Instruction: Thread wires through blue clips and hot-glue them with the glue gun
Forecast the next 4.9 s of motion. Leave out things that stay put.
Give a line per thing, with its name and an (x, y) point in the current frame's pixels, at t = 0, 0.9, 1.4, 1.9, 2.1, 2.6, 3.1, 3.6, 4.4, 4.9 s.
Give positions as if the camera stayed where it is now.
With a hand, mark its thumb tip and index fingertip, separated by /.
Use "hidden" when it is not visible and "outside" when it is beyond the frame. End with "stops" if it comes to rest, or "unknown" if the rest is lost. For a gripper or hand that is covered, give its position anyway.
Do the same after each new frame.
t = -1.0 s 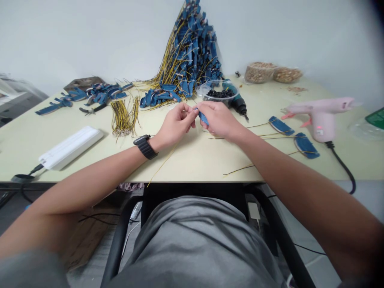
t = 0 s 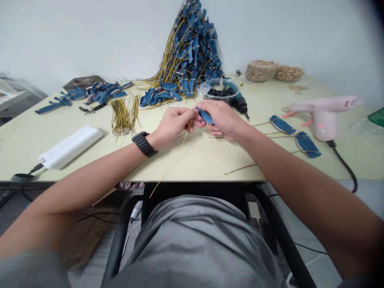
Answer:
left hand: (198, 110)/(201, 122) (202, 109)/(200, 121) (199, 109)/(198, 115) (198, 109)/(197, 116) (198, 109)/(197, 116) (201, 110)/(200, 118) (202, 110)/(200, 119) stops

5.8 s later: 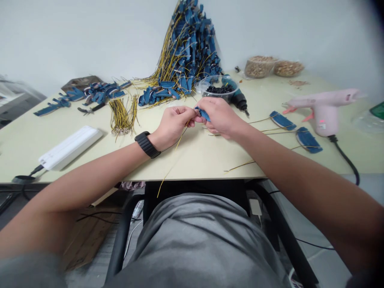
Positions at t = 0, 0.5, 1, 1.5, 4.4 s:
blue clip with attached wire: (203, 114) (200, 113) (203, 109) (201, 109) (191, 124)
left hand: (198, 111)/(198, 119) (197, 112)/(196, 121) (197, 114)/(198, 106) (199, 123)/(201, 109) (165, 94)/(150, 103)
right hand: (192, 107)/(201, 109) (191, 113)/(198, 110) (197, 120)/(196, 109) (194, 120)/(194, 106) (203, 113)/(195, 97)

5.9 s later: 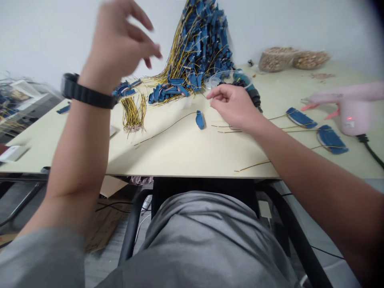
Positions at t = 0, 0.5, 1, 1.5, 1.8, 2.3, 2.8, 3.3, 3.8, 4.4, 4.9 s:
thin yellow wire: hidden (166, 128) (165, 129) (166, 132) (167, 132) (191, 123) (191, 123) hidden hidden hidden hidden
right hand: (211, 106)/(204, 100) (191, 118)/(200, 123) (192, 121)/(199, 123) (193, 120)/(199, 121) (198, 122)/(201, 123) (203, 122)/(204, 123) (204, 124)/(206, 124) (203, 123)/(204, 125) (205, 122)/(203, 124) (208, 122)/(204, 126) (207, 123)/(204, 128)

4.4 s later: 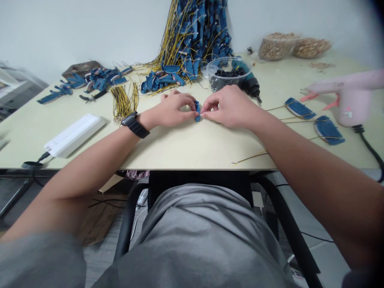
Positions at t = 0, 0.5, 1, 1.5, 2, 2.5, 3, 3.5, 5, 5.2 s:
right hand: (205, 113)/(200, 117) (204, 115)/(200, 120) (197, 117)/(197, 121) (199, 117)/(197, 120) (199, 116)/(198, 124) (200, 117)/(200, 124) (205, 114)/(202, 121) (205, 110)/(202, 118) (201, 116)/(197, 123) (199, 117)/(196, 122)

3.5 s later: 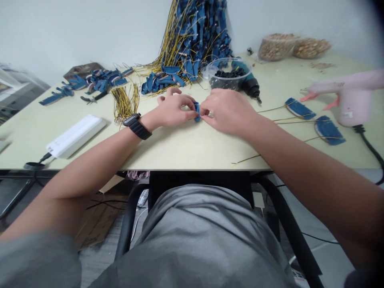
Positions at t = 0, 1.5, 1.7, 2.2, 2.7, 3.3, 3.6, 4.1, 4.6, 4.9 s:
left hand: (196, 118)/(195, 118) (196, 119)/(195, 117) (195, 119)/(195, 116) (196, 119)/(195, 117) (197, 117)/(195, 117) (195, 118)/(195, 116) (194, 119)/(195, 117) (195, 117)/(196, 116) (197, 112)/(193, 111) (201, 128)/(198, 104)
right hand: (205, 111)/(202, 118) (201, 116)/(198, 123) (199, 117)/(197, 123) (200, 116)/(199, 124) (196, 119)/(197, 120) (201, 115)/(200, 123) stops

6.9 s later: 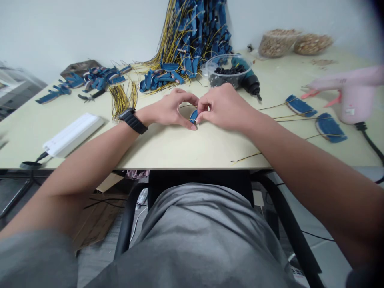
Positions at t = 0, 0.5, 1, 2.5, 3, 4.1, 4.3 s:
left hand: (202, 133)/(201, 112) (198, 131)/(199, 107) (196, 129)/(198, 101) (194, 123)/(190, 121) stops
right hand: (198, 117)/(198, 120) (204, 116)/(203, 117) (207, 113)/(206, 115) (198, 120)/(197, 121) (199, 119)/(196, 121) (202, 116)/(198, 123) (200, 116)/(196, 120)

